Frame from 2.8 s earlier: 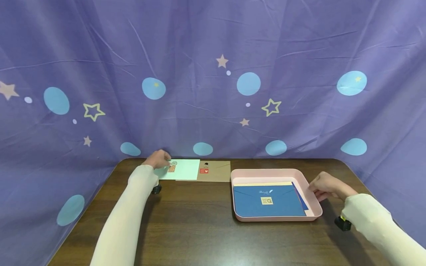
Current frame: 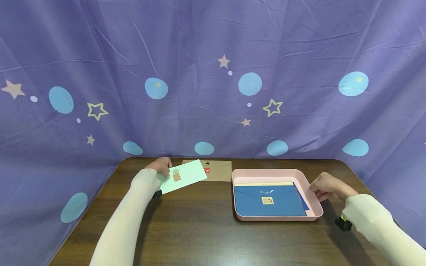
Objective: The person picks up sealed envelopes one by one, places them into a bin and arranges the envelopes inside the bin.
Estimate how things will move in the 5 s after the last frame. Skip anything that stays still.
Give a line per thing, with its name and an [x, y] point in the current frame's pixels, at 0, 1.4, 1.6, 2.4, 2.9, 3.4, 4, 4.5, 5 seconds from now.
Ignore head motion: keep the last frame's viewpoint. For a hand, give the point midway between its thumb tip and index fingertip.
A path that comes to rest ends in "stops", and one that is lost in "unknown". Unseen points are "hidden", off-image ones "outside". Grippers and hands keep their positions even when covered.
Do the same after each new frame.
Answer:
mint green envelope: [182, 176] [181, 177] [182, 177] [187, 175] [198, 169] [211, 165] [232, 161] [249, 160] [261, 162]
left hand: [165, 172] [166, 165] [167, 165] [173, 162] [182, 156] [194, 152] [213, 150] [228, 151] [240, 153]

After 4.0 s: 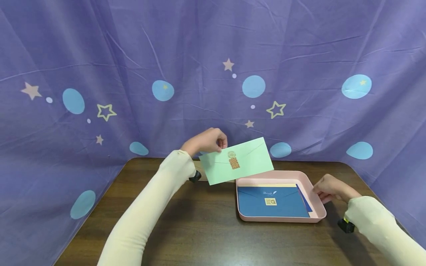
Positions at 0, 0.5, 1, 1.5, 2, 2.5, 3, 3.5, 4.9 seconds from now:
mint green envelope: [236, 162] [252, 161] [265, 163] [275, 168] [276, 177] [276, 186] [275, 190] [275, 190] [275, 198]
left hand: [217, 151] [232, 151] [243, 153] [252, 158] [257, 165] [257, 171] [257, 174] [256, 175] [256, 179]

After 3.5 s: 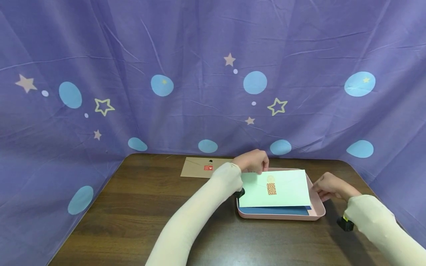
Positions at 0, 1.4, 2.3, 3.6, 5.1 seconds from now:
mint green envelope: [274, 188] [274, 196] [273, 197] stops
left hand: [256, 172] [256, 177] [256, 180] [257, 184] [251, 166]

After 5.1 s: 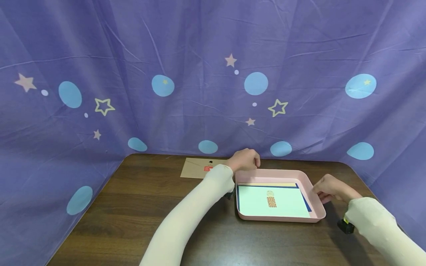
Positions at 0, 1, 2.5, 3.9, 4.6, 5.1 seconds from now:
left hand: [251, 167] [213, 157] [196, 165] stops

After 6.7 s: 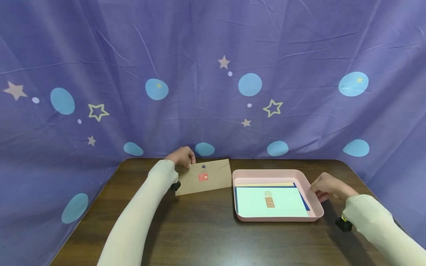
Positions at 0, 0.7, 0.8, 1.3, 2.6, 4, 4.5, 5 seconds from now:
brown kraft envelope: [204, 177] [202, 175] [202, 174] [202, 171] [205, 157] [249, 153] [260, 157] [266, 162]
left hand: [186, 165] [185, 162] [184, 161] [183, 160] [185, 145] [226, 143] [235, 147] [241, 152]

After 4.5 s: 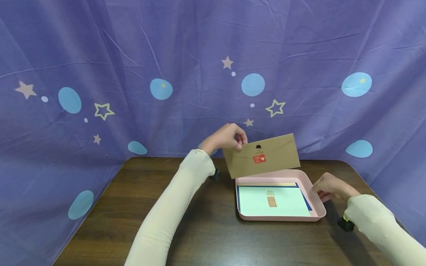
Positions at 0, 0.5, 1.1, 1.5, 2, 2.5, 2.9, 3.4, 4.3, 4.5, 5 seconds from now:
brown kraft envelope: [262, 157] [268, 162] [273, 169] [274, 175] [274, 180] [274, 184] [273, 187] [272, 191] [272, 194] stops
left hand: [238, 147] [244, 151] [249, 157] [251, 162] [252, 166] [252, 170] [252, 172] [252, 175] [250, 179] stops

